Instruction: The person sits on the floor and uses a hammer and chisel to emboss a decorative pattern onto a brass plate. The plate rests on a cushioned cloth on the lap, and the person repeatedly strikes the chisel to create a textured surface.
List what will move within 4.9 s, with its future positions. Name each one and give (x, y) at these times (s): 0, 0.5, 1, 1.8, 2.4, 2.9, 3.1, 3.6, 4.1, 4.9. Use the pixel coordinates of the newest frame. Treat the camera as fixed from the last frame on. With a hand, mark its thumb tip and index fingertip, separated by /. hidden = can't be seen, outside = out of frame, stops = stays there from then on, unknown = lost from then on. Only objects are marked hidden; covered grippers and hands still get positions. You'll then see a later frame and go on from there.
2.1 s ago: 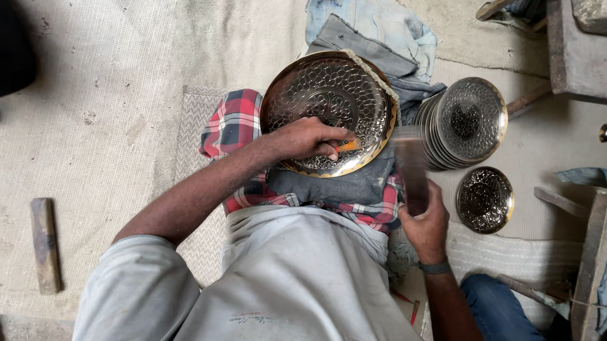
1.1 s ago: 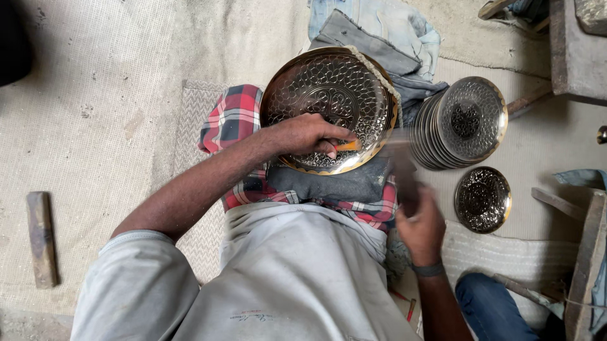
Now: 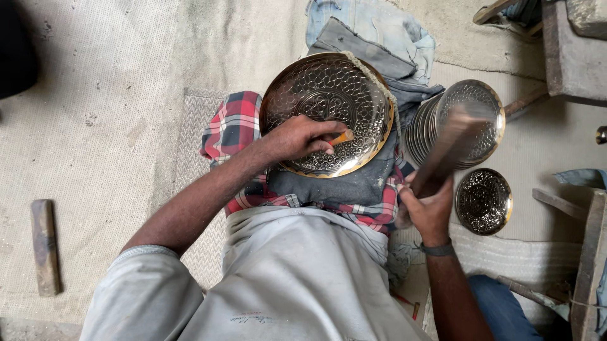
orange-handled chisel: (340, 139) (341, 140) (338, 140) (249, 25) (333, 20) (338, 31) (328, 40) (291, 126) (342, 109) (294, 92)
dark wooden mallet bar: (438, 166) (403, 170) (393, 172) hidden hidden hidden hidden (405, 207) (405, 213) (405, 222)
large embossed brass plate: (327, 115) (327, 115) (327, 115) (327, 115) (346, 106) (365, 110) (358, 114) (359, 126) (360, 140) (356, 133)
pale rope: (371, 76) (371, 76) (371, 76) (371, 76) (390, 63) (371, 51) (364, 67) (374, 105) (385, 135) (380, 97)
left hand: (334, 155)/(348, 128) (332, 155)/(349, 130) (333, 154)/(349, 131) (258, 43)/(247, 13) (327, 31)/(340, 15) (340, 42)/(337, 37) (329, 50)/(324, 48) (300, 144)/(296, 117) (323, 100)/(342, 84) (307, 110)/(291, 89)
right hand: (404, 185)/(429, 163) (402, 191)/(418, 164) (399, 199)/(411, 168) (392, 221)/(404, 209) (418, 106)/(414, 107) (395, 69)/(398, 56) (388, 73)/(396, 56) (404, 198)/(425, 199) (419, 158)/(422, 139) (419, 163)/(434, 147)

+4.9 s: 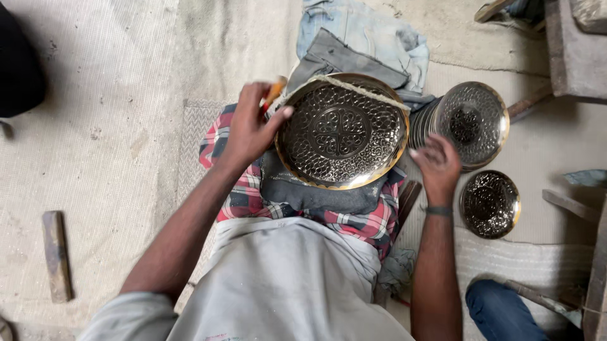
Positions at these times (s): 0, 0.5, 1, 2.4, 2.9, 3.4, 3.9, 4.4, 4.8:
orange-handled chisel: (273, 93) (306, 139) (321, 147) (319, 146) (320, 147) (323, 150) stops
dark wooden mallet bar: (403, 216) (403, 222) (409, 184) (389, 166) (389, 172) (392, 174) (389, 181) stops
left hand: (288, 109)/(271, 90) (313, 157)/(310, 128) (321, 163)/(318, 141) (319, 161)/(321, 138) (318, 161)/(323, 138) (321, 165)/(325, 141) (322, 165)/(332, 141) stops
right hand: (415, 155)/(429, 138) (399, 220)/(401, 216) (397, 213)/(424, 179) (397, 203)/(396, 156) (400, 210)/(402, 164) (394, 209)/(403, 165) (394, 208)/(413, 170) (390, 215)/(401, 174) (394, 214)/(411, 173)

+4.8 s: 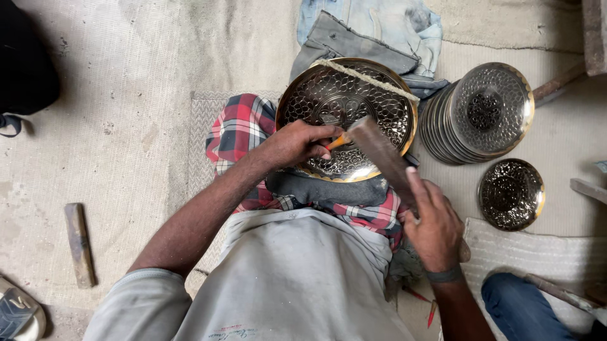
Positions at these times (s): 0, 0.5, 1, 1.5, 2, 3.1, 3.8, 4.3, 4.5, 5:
dark wooden mallet bar: (400, 180) (466, 171) (404, 169) (415, 173) (407, 177) (412, 170) (429, 147) (430, 171) (422, 171) (420, 170)
left hand: (330, 155)/(342, 129) (330, 156)/(341, 128) (329, 156)/(338, 132) (329, 157)/(341, 130) (329, 157)/(341, 131) (340, 152)/(342, 121) (340, 154)/(345, 125) (342, 156)/(347, 127) stops
right hand: (407, 208)/(426, 166) (422, 195)/(477, 168) (405, 198)/(427, 161) (405, 208)/(419, 164) (403, 206)/(420, 163) (412, 192)/(426, 160) (425, 178)/(434, 146) (434, 192)/(442, 150) (428, 192)/(441, 152) (423, 194)/(438, 154)

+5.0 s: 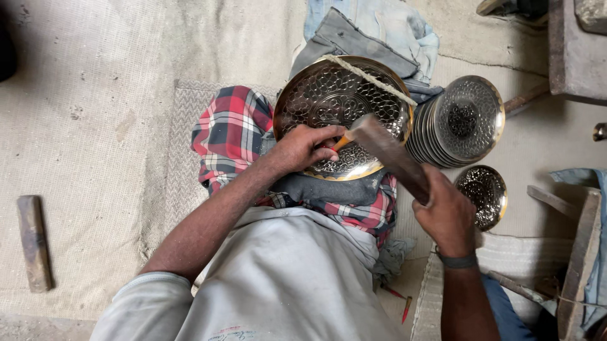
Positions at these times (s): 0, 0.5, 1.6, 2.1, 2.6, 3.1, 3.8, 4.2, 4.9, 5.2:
dark wooden mallet bar: (408, 173) (420, 158) (420, 167) (417, 176) (418, 179) (400, 184) (417, 185) (398, 185) (402, 179) (420, 174)
left hand: (337, 158)/(346, 129) (336, 158)/(349, 129) (337, 161)/(350, 133) (335, 160)/(351, 135) (336, 159)/(355, 138) (336, 163)/(356, 141) (335, 164)/(356, 144) (336, 163)/(356, 143) (336, 160)/(350, 133) (336, 160)/(350, 134)
right hand: (409, 196)/(425, 159) (402, 189)/(414, 159) (408, 200)/(421, 167) (404, 207)/(417, 177) (401, 208)/(415, 182) (398, 204)/(414, 182) (395, 211)/(412, 187) (392, 213)/(409, 189) (399, 201)/(414, 176) (395, 201)/(416, 173)

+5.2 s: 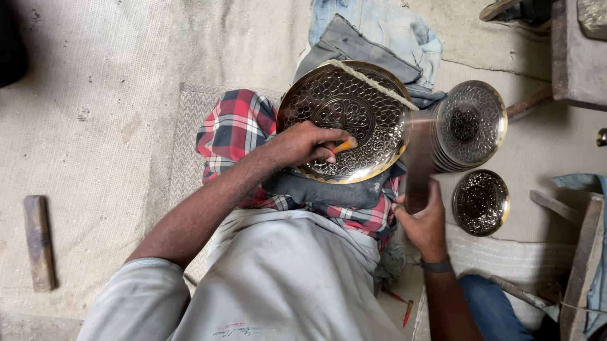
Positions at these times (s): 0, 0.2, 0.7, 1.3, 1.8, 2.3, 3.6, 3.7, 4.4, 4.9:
dark wooden mallet bar: (418, 178) (419, 181) (395, 183) (400, 183) (401, 176) (440, 171) (410, 176) (407, 176) (399, 184) (421, 175)
right hand: (393, 205)/(414, 178) (393, 207)/(412, 183) (392, 208)/(406, 185) (394, 205)/(409, 183) (387, 205)/(407, 181) (405, 189)/(431, 165) (389, 201)/(406, 176) (392, 200)/(409, 177) (396, 212)/(414, 184) (404, 204)/(424, 175)

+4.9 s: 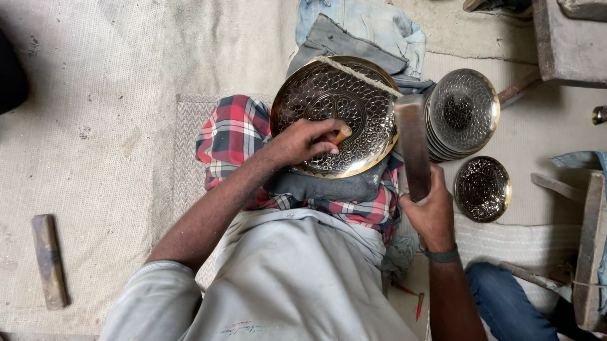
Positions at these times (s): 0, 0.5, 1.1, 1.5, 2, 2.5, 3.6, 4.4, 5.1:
orange-handled chisel: (340, 136) (343, 141) (341, 141) (346, 143) (343, 145) (345, 147) (322, 118) (332, 131) (332, 133)
dark wooden mallet bar: (416, 163) (433, 161) (412, 169) (407, 182) (424, 170) (426, 171) (418, 119) (409, 141) (402, 159)
left hand: (337, 153)/(347, 128) (338, 156)/(349, 129) (337, 157)/(350, 131) (339, 157)/(352, 133) (337, 159)/(352, 136) (338, 160)/(354, 138) (328, 135)/(321, 108) (333, 145)/(331, 116) (333, 146)/(334, 117)
right hand: (404, 193)/(420, 162) (404, 187)/(423, 160) (408, 201)/(419, 165) (407, 202)/(420, 173) (399, 193)/(420, 169) (403, 198)/(418, 171) (387, 146)/(416, 113) (410, 169)/(417, 128) (411, 183)/(417, 143)

